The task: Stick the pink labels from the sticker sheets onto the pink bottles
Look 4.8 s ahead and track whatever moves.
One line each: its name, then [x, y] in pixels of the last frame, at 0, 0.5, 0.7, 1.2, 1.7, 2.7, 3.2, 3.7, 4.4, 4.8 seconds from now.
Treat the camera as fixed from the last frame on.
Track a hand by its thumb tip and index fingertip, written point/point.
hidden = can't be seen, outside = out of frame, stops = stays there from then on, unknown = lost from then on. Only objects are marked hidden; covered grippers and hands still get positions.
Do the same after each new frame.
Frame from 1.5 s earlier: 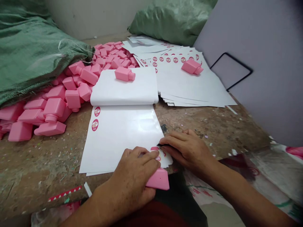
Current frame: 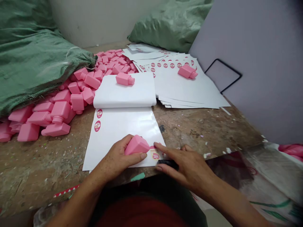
black pen-like tool: [168, 163] [181, 172] [192, 159] [165, 153] [158, 155] [157, 152] [156, 153] [156, 153] [155, 158] [164, 156]
pink bottle: [137, 146] [136, 144] [135, 143] [134, 165] [137, 167] [136, 165] [136, 165] [135, 165] [134, 159] [132, 165]
pink label sticker: [154, 153] [157, 160] [169, 165] [150, 169] [140, 167] [141, 165] [140, 164] [140, 163] [139, 162] [131, 162]
left hand: [147, 153]/[142, 147] [146, 149]/[140, 146] [145, 146]/[138, 145] [136, 153]/[134, 139] [120, 145]/[134, 141] [127, 147]/[133, 141] [127, 146]/[132, 141] [128, 147]/[132, 142] [139, 157]/[132, 139] [135, 154]/[127, 143]
right hand: [160, 163]/[154, 144] [168, 173]/[161, 161] [173, 161]/[174, 161] [152, 155]/[155, 142] [146, 153]/[146, 142] [144, 151]/[146, 142] [144, 151]/[145, 142] [143, 151]/[144, 141] [149, 156]/[142, 152] [145, 155]/[149, 153]

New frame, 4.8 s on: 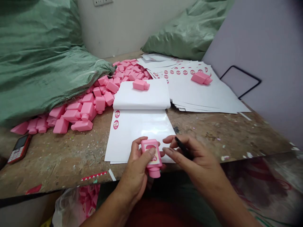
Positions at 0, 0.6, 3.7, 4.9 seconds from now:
black pen-like tool: [184, 148] [168, 146] [171, 166] [153, 158]
pink bottle: [82, 126] [82, 126] hidden [86, 147]
left hand: [156, 146]/[146, 139] [169, 166]/[150, 140] unknown
right hand: [166, 146]/[169, 147] [151, 145]/[155, 140] [161, 164]/[162, 159] [149, 155]/[144, 147]

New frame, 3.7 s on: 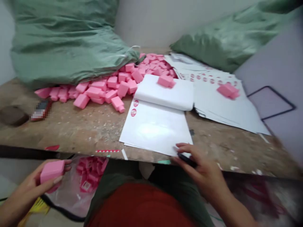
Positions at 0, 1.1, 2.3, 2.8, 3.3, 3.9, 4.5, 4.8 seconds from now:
black pen-like tool: [187, 160] [172, 148] [182, 135] [183, 55] [180, 67] [180, 127] [220, 93] [171, 78]
pink bottle: hidden [112, 127] [113, 133] [149, 114] [143, 124] [137, 135] [170, 131] [169, 121]
white sticker sheet: [157, 128] [162, 125] [163, 117] [170, 82] [167, 90] [170, 88] stops
right hand: [177, 156]/[177, 152] [169, 145]/[163, 137] [168, 136]/[175, 143] [177, 59]/[180, 56] [175, 69]/[175, 69] [176, 123]/[169, 122] [203, 89]/[196, 93] [169, 73]/[170, 71]

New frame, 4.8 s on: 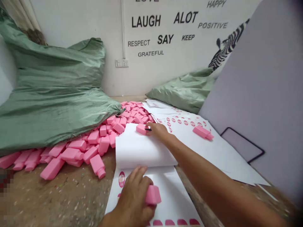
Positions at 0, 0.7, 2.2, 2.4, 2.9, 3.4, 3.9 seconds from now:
black pen-like tool: [148, 129] [158, 139] outside outside outside outside [175, 226]
pink bottle: [152, 195] [149, 167] [140, 203] [140, 203] [139, 202] outside outside
pink bottle: [143, 129] [150, 135] stops
left hand: [146, 205]/[151, 188] [151, 171]/[150, 161] [141, 193]/[142, 186] [141, 193]/[141, 186] [139, 191]/[140, 185] [139, 198]/[150, 197] [138, 199]/[152, 198]
right hand: [145, 126]/[147, 123] [155, 137]/[152, 130] [168, 224]/[166, 224] [167, 224]/[165, 225] outside outside [161, 223]/[164, 212]

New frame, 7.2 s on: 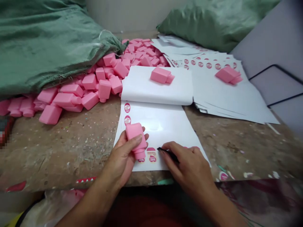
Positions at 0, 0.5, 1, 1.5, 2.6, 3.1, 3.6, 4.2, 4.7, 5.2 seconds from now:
black pen-like tool: [169, 154] [167, 153] [165, 170] [194, 156] [176, 153] [184, 154] [178, 150] [164, 144] [157, 152] [156, 152]
pink bottle: [136, 139] [136, 139] [134, 138] [150, 156] [156, 161] [153, 168] outside hidden hidden hidden
pink bottle: [51, 114] [51, 114] [51, 114] [51, 114] [51, 114] [51, 114] [51, 114] [45, 113] [118, 139] [126, 141]
pink label sticker: [151, 154] [151, 154] [152, 155] [167, 159] [157, 156] [149, 158] hidden hidden hidden hidden
left hand: [141, 135]/[138, 127] [141, 136]/[138, 129] [136, 133]/[135, 126] [138, 136]/[146, 132] [144, 141]/[148, 137] [166, 172]/[151, 142] outside/[89, 176] [63, 117]/[47, 107] [114, 126]/[119, 120] [132, 134]/[127, 123]
right hand: [164, 150]/[162, 151] [163, 148]/[162, 150] [160, 167]/[152, 152] [171, 152]/[174, 155] [160, 148]/[163, 145] [164, 151]/[164, 145] [160, 152]/[162, 149] [157, 145]/[154, 143] [151, 148]/[149, 149] [152, 147]/[150, 150]

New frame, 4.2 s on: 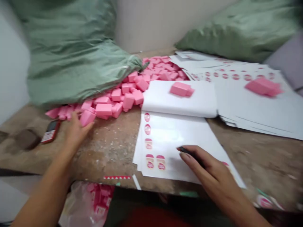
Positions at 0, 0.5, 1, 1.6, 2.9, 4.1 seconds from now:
black pen-like tool: [189, 154] [180, 162] [180, 162] [176, 180] [196, 163] [198, 157]
pink bottle: [87, 117] [143, 143] [150, 146] [148, 144] [174, 167] [87, 218]
pink label sticker: [161, 162] [161, 162] [161, 162] [162, 163] [179, 167] hidden
left hand: [99, 122]/[89, 113] [142, 132]/[144, 128] [156, 141]/[150, 131] [151, 137]/[149, 132] [159, 146]/[172, 146] [104, 187]/[108, 162]
right hand: [182, 154]/[178, 153] [175, 158]/[171, 158] [176, 156]/[173, 160] [169, 177]/[163, 162] [181, 156]/[184, 153] [180, 153]/[183, 156]

